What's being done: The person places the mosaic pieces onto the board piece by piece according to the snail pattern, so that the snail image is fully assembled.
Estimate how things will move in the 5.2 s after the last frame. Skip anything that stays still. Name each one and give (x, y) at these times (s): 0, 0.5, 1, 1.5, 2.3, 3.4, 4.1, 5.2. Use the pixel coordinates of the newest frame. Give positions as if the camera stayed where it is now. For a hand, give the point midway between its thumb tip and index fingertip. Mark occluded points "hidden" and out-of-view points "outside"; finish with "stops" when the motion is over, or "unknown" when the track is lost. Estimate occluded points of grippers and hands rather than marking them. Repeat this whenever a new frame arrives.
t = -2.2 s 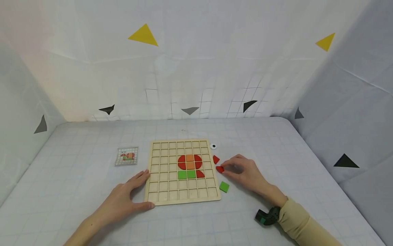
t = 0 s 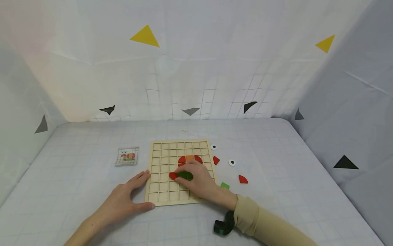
green square tile: (225, 186) (225, 186) (225, 186) (225, 186) (225, 187) (225, 176) (224, 174) (177, 168)
right hand: (179, 177) (179, 177) (179, 176) (199, 172) (227, 185) (229, 177) (230, 174) (183, 167)

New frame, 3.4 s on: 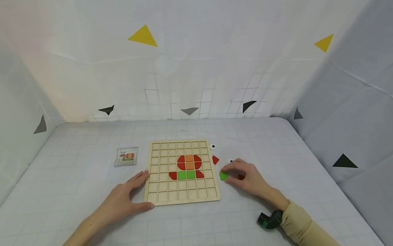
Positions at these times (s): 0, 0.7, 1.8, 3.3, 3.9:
green square tile: (224, 176) (223, 174) (176, 168) (172, 167) (172, 167)
right hand: (228, 177) (229, 173) (182, 167) (178, 167) (182, 161)

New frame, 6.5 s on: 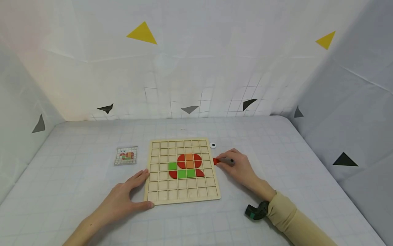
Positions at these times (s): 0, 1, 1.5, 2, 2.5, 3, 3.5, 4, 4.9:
red quarter-circle tile: (216, 161) (218, 158) (210, 159) (189, 161) (177, 157) (173, 155) (172, 158) stops
right hand: (221, 162) (223, 158) (215, 159) (193, 160) (180, 156) (175, 155) (174, 157) (175, 157) (210, 160)

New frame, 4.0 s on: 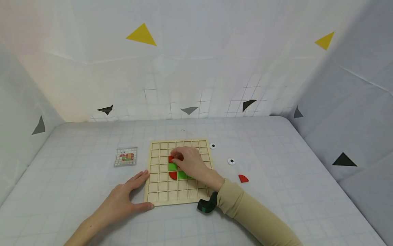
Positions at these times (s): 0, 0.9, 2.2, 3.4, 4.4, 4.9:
red quarter-circle tile: (243, 178) hidden (241, 180) (230, 176) (227, 176) (220, 168)
right hand: (175, 157) (209, 161) (243, 175) (236, 174) (233, 174) (227, 168)

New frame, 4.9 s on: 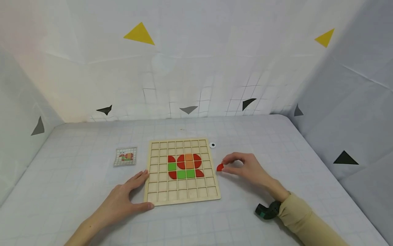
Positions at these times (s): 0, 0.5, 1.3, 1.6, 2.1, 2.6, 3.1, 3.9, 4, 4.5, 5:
red quarter-circle tile: (220, 167) (197, 156) (165, 157) (163, 159) stops
right hand: (227, 167) (203, 156) (171, 155) (168, 157) (168, 158) (172, 158) (206, 153) (233, 159) stops

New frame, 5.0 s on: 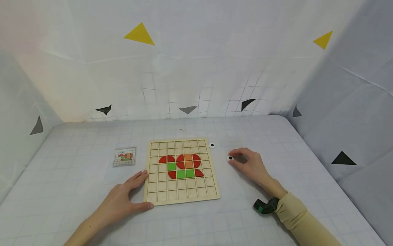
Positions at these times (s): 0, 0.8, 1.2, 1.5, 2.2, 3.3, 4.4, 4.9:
round white eye tile: (230, 158) (216, 155) (186, 151) (172, 146) (171, 151) stops
right hand: (234, 158) (220, 156) (190, 151) (176, 147) (174, 150) (192, 142) (216, 147) (216, 147)

